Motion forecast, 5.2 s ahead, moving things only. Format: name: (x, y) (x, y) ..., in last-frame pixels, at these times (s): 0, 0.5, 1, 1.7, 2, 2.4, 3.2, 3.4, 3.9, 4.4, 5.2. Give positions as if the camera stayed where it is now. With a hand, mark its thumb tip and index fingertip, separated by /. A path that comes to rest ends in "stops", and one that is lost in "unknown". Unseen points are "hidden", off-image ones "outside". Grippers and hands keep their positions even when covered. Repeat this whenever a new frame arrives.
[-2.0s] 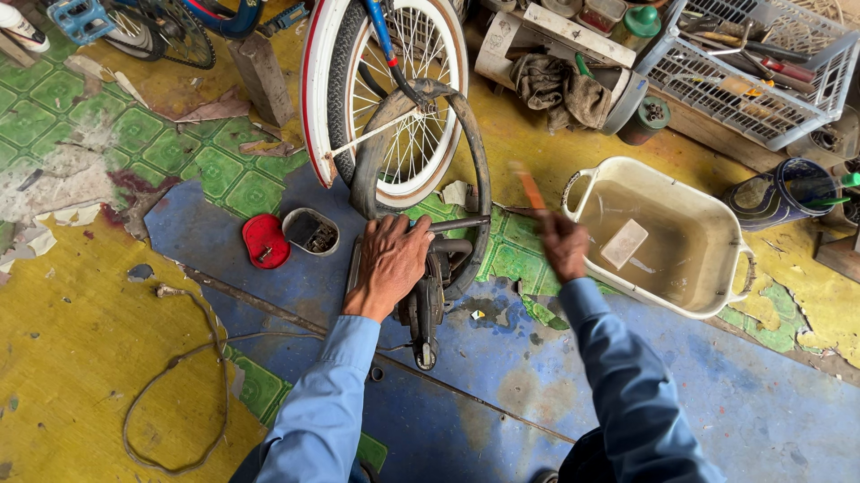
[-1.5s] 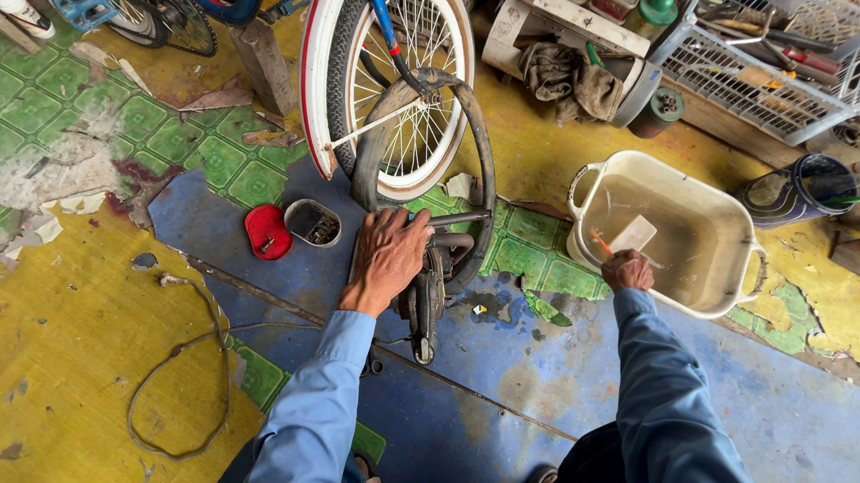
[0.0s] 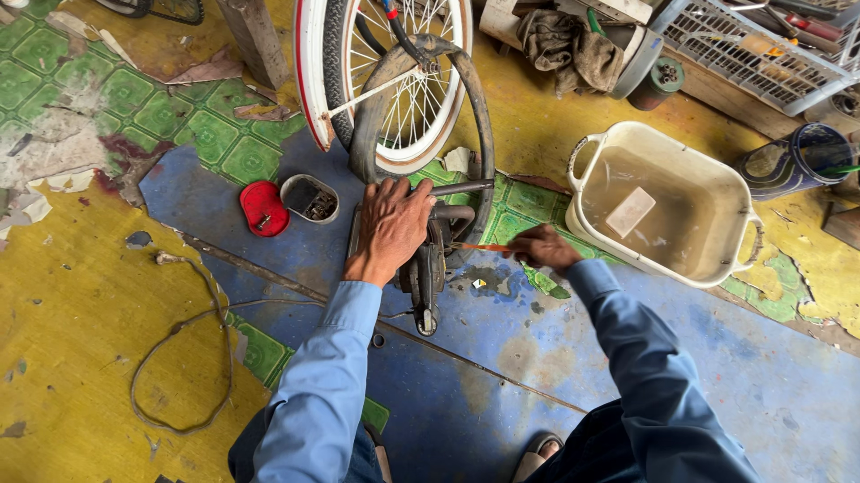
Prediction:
orange toothbrush: (489, 248) (447, 241) (448, 242) (448, 245) (447, 242) (448, 244) (524, 224) (592, 196) (627, 197) (618, 205) (600, 228)
right hand: (513, 247)/(504, 253) (470, 250)/(467, 245) (473, 252)/(468, 243) (475, 252)/(469, 244) (475, 252)/(469, 243) (476, 254)/(469, 246) (540, 230)/(538, 227) (600, 208)/(596, 208) (631, 206)/(628, 206) (626, 215)/(621, 214) (614, 224)/(611, 225)

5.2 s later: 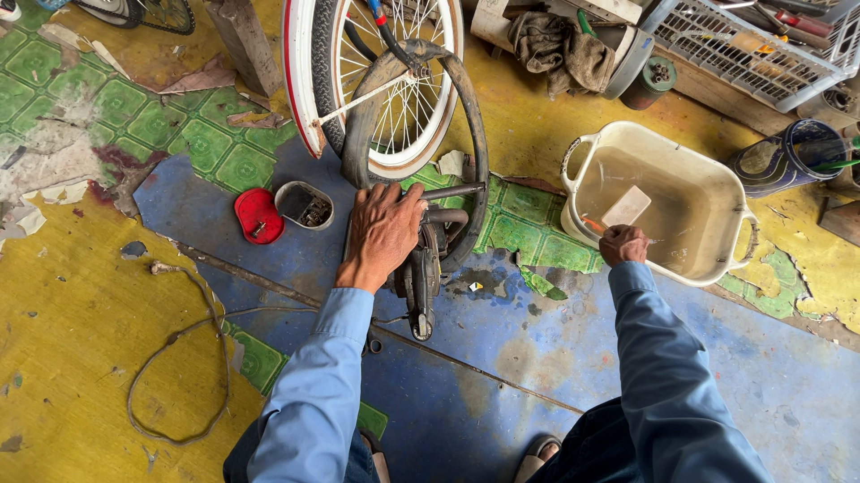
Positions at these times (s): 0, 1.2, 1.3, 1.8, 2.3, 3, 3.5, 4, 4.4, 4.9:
orange toothbrush: (597, 228) (596, 231) (600, 224) (600, 221) (594, 228) (601, 222) (597, 230) (604, 223) (599, 227) (610, 214)

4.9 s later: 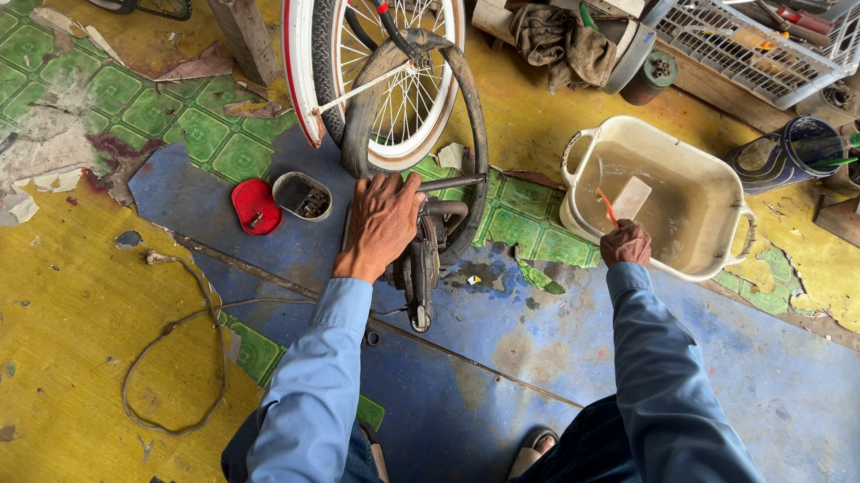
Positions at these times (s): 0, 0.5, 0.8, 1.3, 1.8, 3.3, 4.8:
orange toothbrush: (609, 209) (602, 210) (614, 203) (542, 211) (457, 234) (460, 218) (441, 112)
left hand: (422, 195)/(416, 182) (421, 196)/(417, 181) (423, 196)/(419, 182) (430, 197)/(428, 178) stops
right hand: (615, 226)/(611, 219) (607, 226)/(605, 219) (620, 210)/(615, 208) (576, 213)/(565, 218) (482, 245)/(470, 233) (486, 241)/(478, 225) (462, 144)/(459, 130)

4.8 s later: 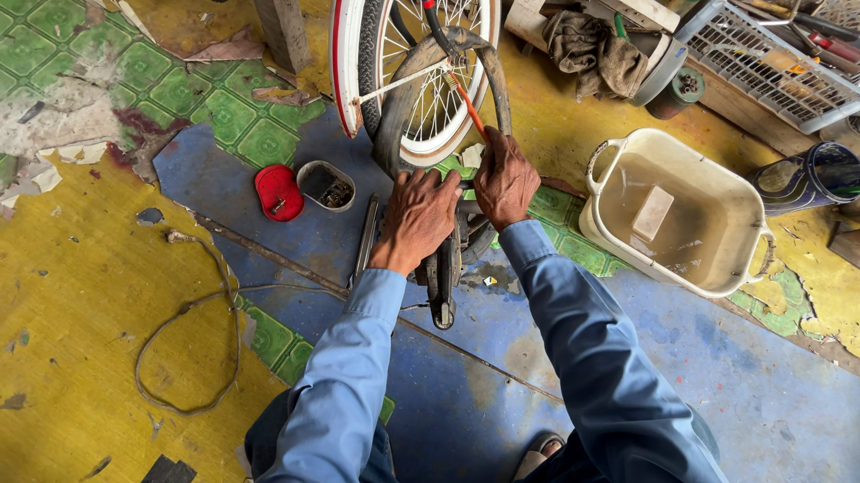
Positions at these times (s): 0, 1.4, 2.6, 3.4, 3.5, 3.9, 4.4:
orange toothbrush: (472, 111) (617, 231) (475, 237) (554, 224) (617, 196) (525, 87) (513, 99)
left hand: (455, 192)/(453, 177) (446, 191)/(437, 185) (453, 192)/(446, 184) stops
right hand: (490, 145)/(488, 130) (625, 233)/(626, 227) (501, 249)/(488, 237) (598, 245)/(584, 230) (630, 218)/(622, 206) (522, 131)/(523, 124) (514, 137)/(516, 131)

